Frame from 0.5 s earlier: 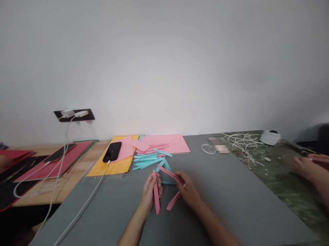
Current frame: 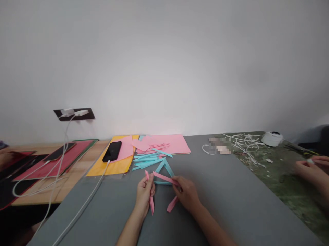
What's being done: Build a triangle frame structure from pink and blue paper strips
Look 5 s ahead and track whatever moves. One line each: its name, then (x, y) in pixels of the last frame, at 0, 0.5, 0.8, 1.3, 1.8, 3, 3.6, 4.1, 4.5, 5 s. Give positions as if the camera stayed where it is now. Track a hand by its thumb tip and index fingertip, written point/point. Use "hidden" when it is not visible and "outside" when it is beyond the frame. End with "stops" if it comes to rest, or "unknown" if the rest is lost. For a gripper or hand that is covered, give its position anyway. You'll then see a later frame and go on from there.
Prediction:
folded pink paper strip: (150, 193) (151, 196) (152, 196) (154, 197) (169, 206) (164, 210) stops
folded pink paper strip: (166, 178) (168, 192) (172, 193) (177, 195) (176, 189) (177, 192) (178, 193) (180, 195) stops
left hand: (154, 175)/(152, 184) (157, 176)/(153, 186) (160, 178)/(159, 184) (155, 175)/(162, 177) (163, 182)/(164, 181) (166, 186)/(168, 187) stops
right hand: (175, 184)/(171, 182) (168, 187)/(164, 177) (160, 178)/(160, 180) (164, 181)/(165, 184) (166, 179)/(167, 179) (167, 181)/(168, 182) stops

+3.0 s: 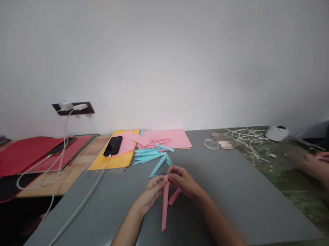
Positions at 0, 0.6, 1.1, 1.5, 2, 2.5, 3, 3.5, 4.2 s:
folded pink paper strip: (165, 203) (165, 203) (165, 203) (165, 203) (165, 204) (165, 204) (167, 203) (166, 203) (163, 189)
left hand: (167, 180)/(169, 181) (167, 180)/(169, 181) (167, 180)/(169, 181) (167, 180)/(169, 181) (168, 180)/(170, 181) (167, 180)/(169, 181) (169, 181)/(169, 184) (169, 180)/(168, 183) (168, 169)/(169, 172)
right hand: (168, 176)/(169, 176) (168, 175)/(169, 176) (168, 175)/(169, 176) (168, 175)/(169, 176) (169, 176)/(169, 176) (168, 176)/(169, 176) (167, 175)/(170, 178) (168, 176)/(170, 178) (167, 168)/(169, 170)

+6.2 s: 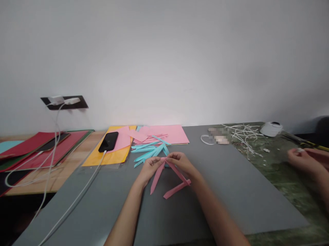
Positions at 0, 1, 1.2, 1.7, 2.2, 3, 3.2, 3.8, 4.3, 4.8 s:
folded pink paper strip: (157, 177) (160, 178) (162, 179) (162, 179) (159, 179) (158, 177) (158, 177) (157, 176) (155, 161) (154, 159)
folded pink paper strip: (177, 172) (178, 174) (179, 174) (180, 174) (180, 177) (178, 176) (178, 175) (175, 174) (173, 168) (169, 163)
left hand: (165, 161)/(166, 161) (166, 161)/(167, 162) (166, 162)/(167, 164) (165, 162)/(167, 165) (165, 162)/(166, 164) (165, 160)/(167, 162) (165, 160)/(166, 162) (165, 159)/(164, 160) (163, 158)/(163, 156) (160, 156)/(161, 156)

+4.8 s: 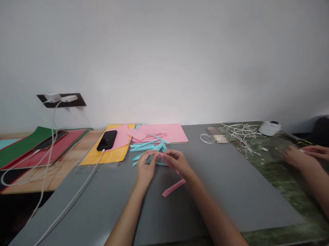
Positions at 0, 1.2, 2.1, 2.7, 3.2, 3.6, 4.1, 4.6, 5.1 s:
folded pink paper strip: (153, 158) (152, 170) (152, 171) (154, 171) (158, 172) stops
folded pink paper strip: (168, 162) (159, 157) (159, 156) hidden hidden hidden hidden hidden hidden
folded pink paper strip: (174, 188) (174, 188) (174, 180) (177, 168) (176, 167) (177, 168) (178, 168) (179, 169) (178, 172)
left hand: (158, 154)/(160, 155) (156, 153)/(158, 150) (156, 151)/(157, 150) (160, 155)/(159, 151) (164, 156)/(164, 151) stops
right hand: (164, 155)/(164, 158) (162, 171)/(163, 173) (165, 169)/(167, 165) (168, 155)/(169, 153) (168, 155)/(168, 151) (168, 157)/(168, 152) stops

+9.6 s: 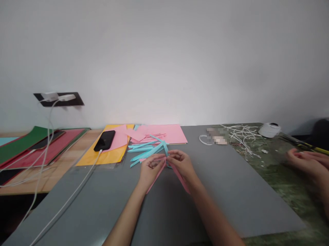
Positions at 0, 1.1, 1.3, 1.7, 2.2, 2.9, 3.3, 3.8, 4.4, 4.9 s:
folded pink paper strip: (156, 177) (155, 179) (156, 178) (155, 179) (155, 178) (156, 177) (158, 178) (157, 172) (157, 170) (157, 179)
right hand: (167, 158)/(168, 154) (167, 158)/(168, 155) (167, 158)/(168, 154) (167, 159)/(168, 155) (166, 158)/(166, 156) (165, 157)/(164, 161) stops

